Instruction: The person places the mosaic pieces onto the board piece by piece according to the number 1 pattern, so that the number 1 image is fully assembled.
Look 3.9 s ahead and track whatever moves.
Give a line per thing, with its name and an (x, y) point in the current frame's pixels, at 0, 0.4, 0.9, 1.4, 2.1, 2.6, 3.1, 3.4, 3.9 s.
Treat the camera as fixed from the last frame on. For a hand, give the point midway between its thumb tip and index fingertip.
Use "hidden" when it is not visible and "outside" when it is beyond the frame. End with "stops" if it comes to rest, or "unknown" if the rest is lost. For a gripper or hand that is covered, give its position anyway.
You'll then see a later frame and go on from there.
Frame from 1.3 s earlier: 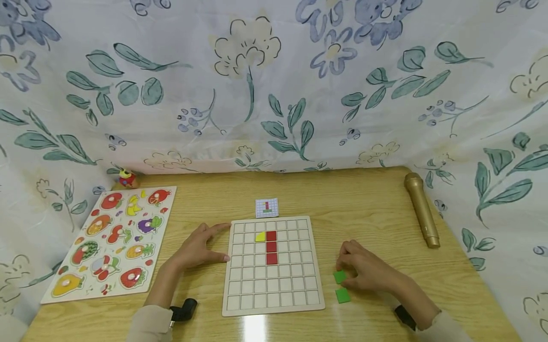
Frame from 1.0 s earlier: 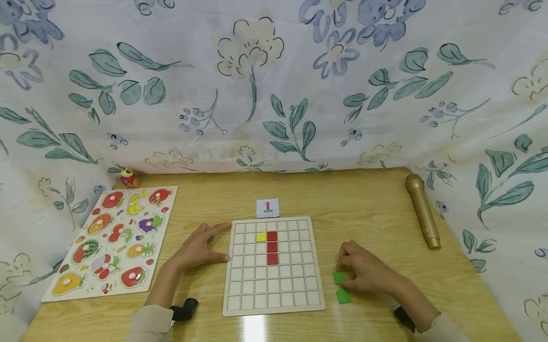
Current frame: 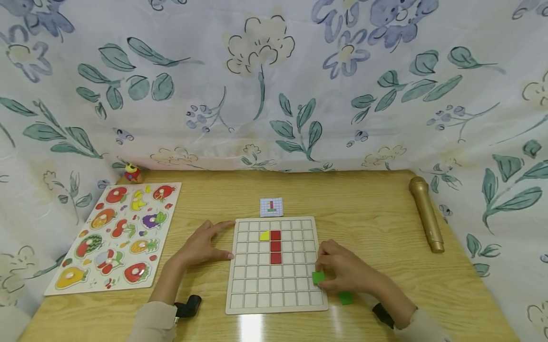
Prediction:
green square mosaic tile: (319, 277) (309, 279) (297, 281) (287, 281) (275, 273) (267, 271) stops
right hand: (313, 280) (303, 282) (291, 283) (282, 284) (272, 276) (264, 274) (260, 275) (264, 273) (295, 267)

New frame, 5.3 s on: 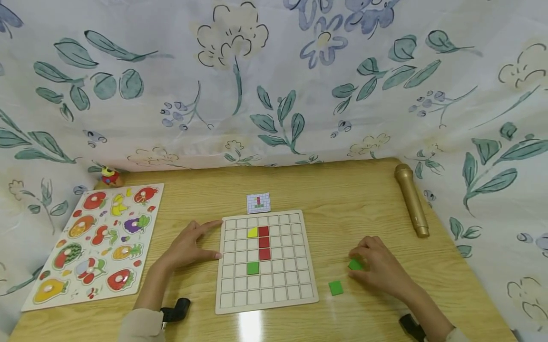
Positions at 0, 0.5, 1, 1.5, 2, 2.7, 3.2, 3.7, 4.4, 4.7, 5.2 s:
green square mosaic tile: (356, 265) (355, 265) (354, 266) (345, 265) (336, 265) (319, 265) (305, 266) (297, 268) (286, 267) (279, 268) (270, 268)
right hand: (343, 266) (347, 270) (348, 269) (340, 268) (331, 269) (314, 268) (300, 269) (293, 271) (282, 270) (275, 270) (266, 272)

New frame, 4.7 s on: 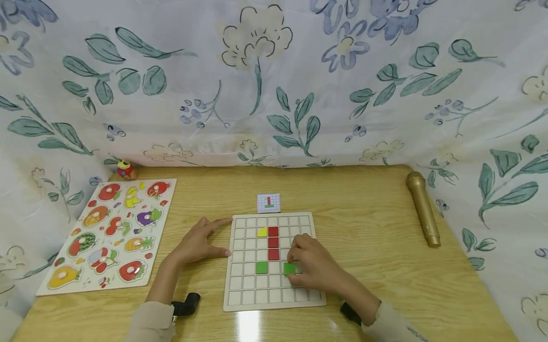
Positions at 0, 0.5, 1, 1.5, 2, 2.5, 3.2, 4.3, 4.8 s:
green square mosaic tile: (289, 269) (281, 269) (273, 267) stops
right hand: (285, 271) (276, 272) (270, 269) (268, 268) (279, 281) (300, 285) (327, 291) (335, 295) (331, 292)

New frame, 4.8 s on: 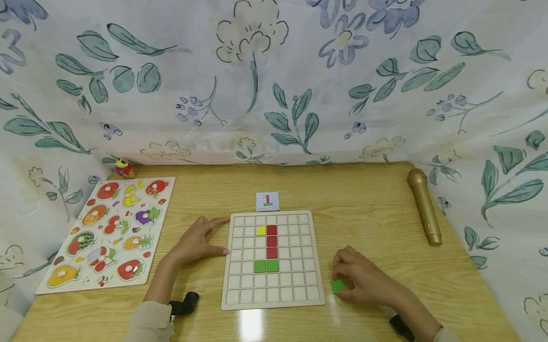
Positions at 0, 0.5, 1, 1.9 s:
green square mosaic tile: (338, 286) (320, 280) (294, 268) (283, 266)
right hand: (330, 291) (312, 284) (287, 270) (278, 269)

